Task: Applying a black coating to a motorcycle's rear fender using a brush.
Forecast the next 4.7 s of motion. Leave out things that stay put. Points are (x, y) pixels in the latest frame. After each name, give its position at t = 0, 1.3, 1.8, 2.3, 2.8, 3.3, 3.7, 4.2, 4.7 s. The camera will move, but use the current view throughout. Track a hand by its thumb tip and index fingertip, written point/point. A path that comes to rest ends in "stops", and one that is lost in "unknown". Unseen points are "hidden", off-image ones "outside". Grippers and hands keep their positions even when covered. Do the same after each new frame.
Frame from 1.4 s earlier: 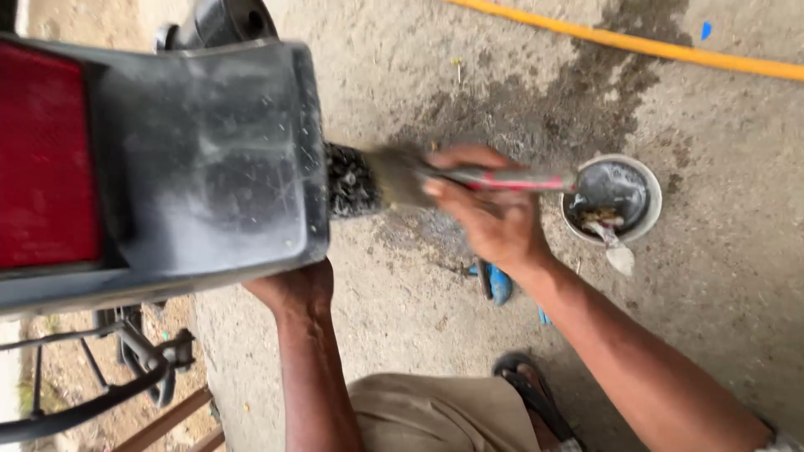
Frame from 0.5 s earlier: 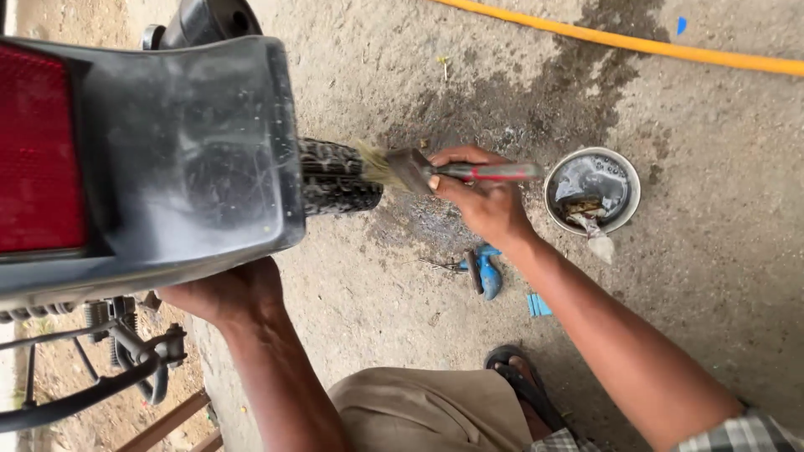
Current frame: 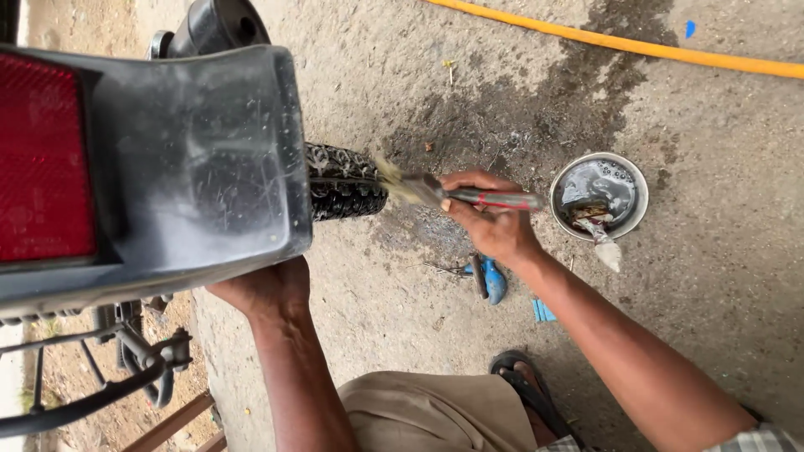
paintbrush with red and grey handle: (457, 195) (413, 305) (416, 291) (427, 193) (439, 160) (443, 173) (454, 176) (449, 172) (445, 241)
motorcycle rear wheel with black treaded tyre: (344, 182) (340, 187) (340, 190) (338, 202) (345, 191) (343, 197) (345, 201) (347, 202) (356, 177)
left hand: (184, 236)/(206, 175) (139, 265)/(188, 183) (177, 264)/(203, 193) (204, 246)/(212, 185) (128, 244)/(185, 171) (204, 233)/(225, 193) (186, 247)/(222, 176) (179, 236)/(214, 178) (167, 244)/(212, 170)
right hand: (439, 206)/(437, 190) (403, 293)/(400, 291) (419, 293)/(414, 286) (404, 203)/(399, 187) (430, 175)/(428, 157) (441, 187)/(439, 176) (424, 192)/(425, 179) (425, 191)/(427, 178) (425, 249)/(425, 241)

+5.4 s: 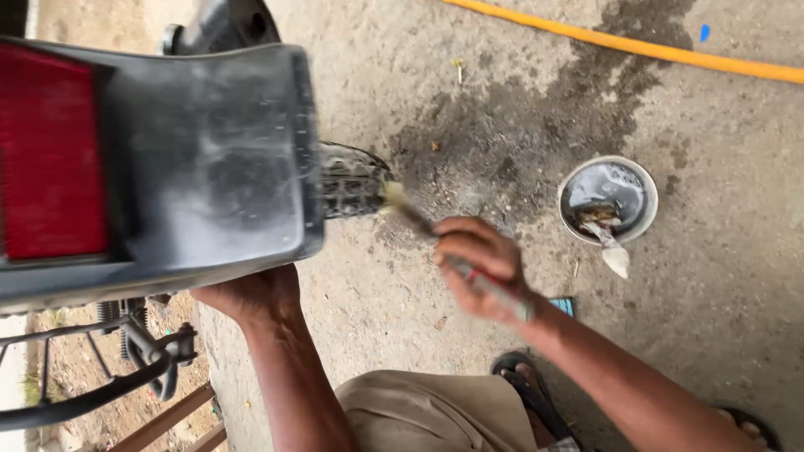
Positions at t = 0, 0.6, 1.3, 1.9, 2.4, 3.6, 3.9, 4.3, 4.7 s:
paintbrush with red and grey handle: (452, 255) (415, 309) (454, 171) (444, 137) (444, 151) (461, 169) (457, 218) (437, 255) (440, 252)
motorcycle rear wheel with black treaded tyre: (354, 180) (346, 178) (355, 188) (354, 188) (355, 188) (364, 199) (368, 183) (364, 173) (367, 176)
left hand: (169, 253)/(198, 173) (193, 236)/(215, 178) (226, 227)/(238, 181) (234, 225)/(233, 185) (185, 238)/(220, 172) (203, 235)/(224, 188) (206, 231)/(243, 182) (230, 224)/(252, 184) (225, 224)/(248, 180)
right hand: (433, 256)/(434, 256) (407, 313)/(408, 302) (447, 177)/(442, 172) (417, 160)/(412, 152) (425, 169)/(422, 163) (435, 182)/(433, 173) (411, 219)/(412, 211) (412, 263)/(409, 254) (433, 269)/(431, 265)

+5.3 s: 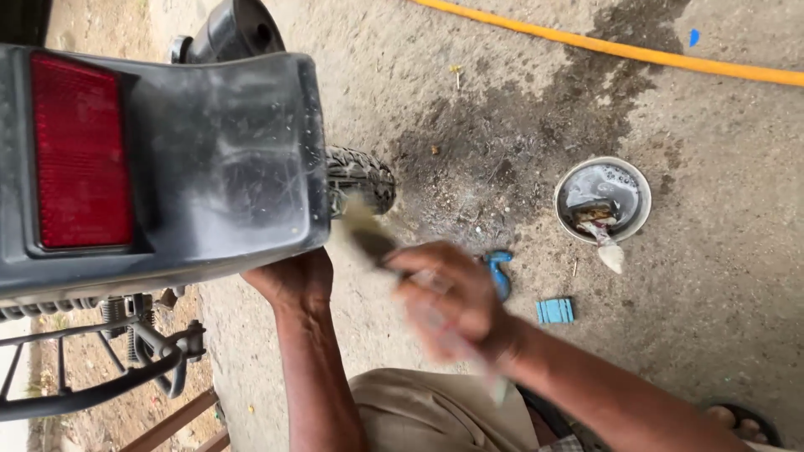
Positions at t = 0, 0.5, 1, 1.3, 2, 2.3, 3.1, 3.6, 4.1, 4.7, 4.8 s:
paintbrush with red and grey handle: (415, 286) (420, 301) (372, 343) (433, 271) (466, 248) (453, 214) (446, 144) (446, 177) (470, 182) (474, 259) (463, 291)
motorcycle rear wheel with black treaded tyre: (359, 180) (352, 184) (341, 190) (345, 184) (357, 193) (353, 197) (360, 194) (353, 206) (388, 197) (394, 190) (392, 189)
left hand: (249, 235)/(263, 203) (206, 229)/(223, 179) (206, 251)/(237, 219) (218, 232)/(220, 191) (216, 238)/(231, 185) (216, 236)/(231, 186) (210, 238)/(227, 182) (167, 255)/(212, 163) (234, 237)/(267, 201) (240, 232)/(272, 201) (248, 224)/(275, 200)
right hand: (404, 299)/(403, 289) (410, 316)/(404, 302) (381, 363)/(380, 352) (421, 302)/(423, 289) (455, 248)/(452, 241) (426, 226)/(425, 209) (433, 155)/(434, 145) (434, 183)/(441, 177) (455, 187)/(456, 184) (453, 254)/(454, 245) (426, 275)/(430, 263)

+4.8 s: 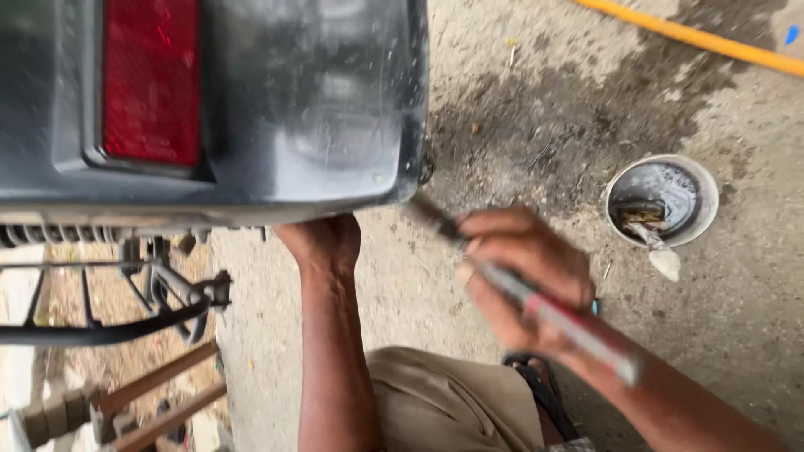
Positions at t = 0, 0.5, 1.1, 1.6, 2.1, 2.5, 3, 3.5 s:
paintbrush with red and grey handle: (509, 282) (498, 253) (506, 239) (536, 221) (542, 271) (506, 290) (788, 161) (624, 214)
motorcycle rear wheel with black treaded tyre: (428, 166) (426, 175) (419, 174) (420, 173) (428, 165) (425, 171) (406, 171) (410, 163)
left hand: (277, 184)/(304, 163) (283, 191)/(308, 168) (279, 193)/(304, 170) (281, 194)/(307, 177) (284, 193)/(312, 174) (294, 190)/(323, 172) (248, 190)/(276, 145) (254, 184)/(276, 132)
right hand: (468, 261)/(477, 249) (484, 253)/(488, 240) (496, 240)/(496, 230) (516, 221)/(525, 207) (510, 257)/(515, 248) (469, 268)/(475, 265) (761, 175)/(793, 158) (629, 221)/(617, 201)

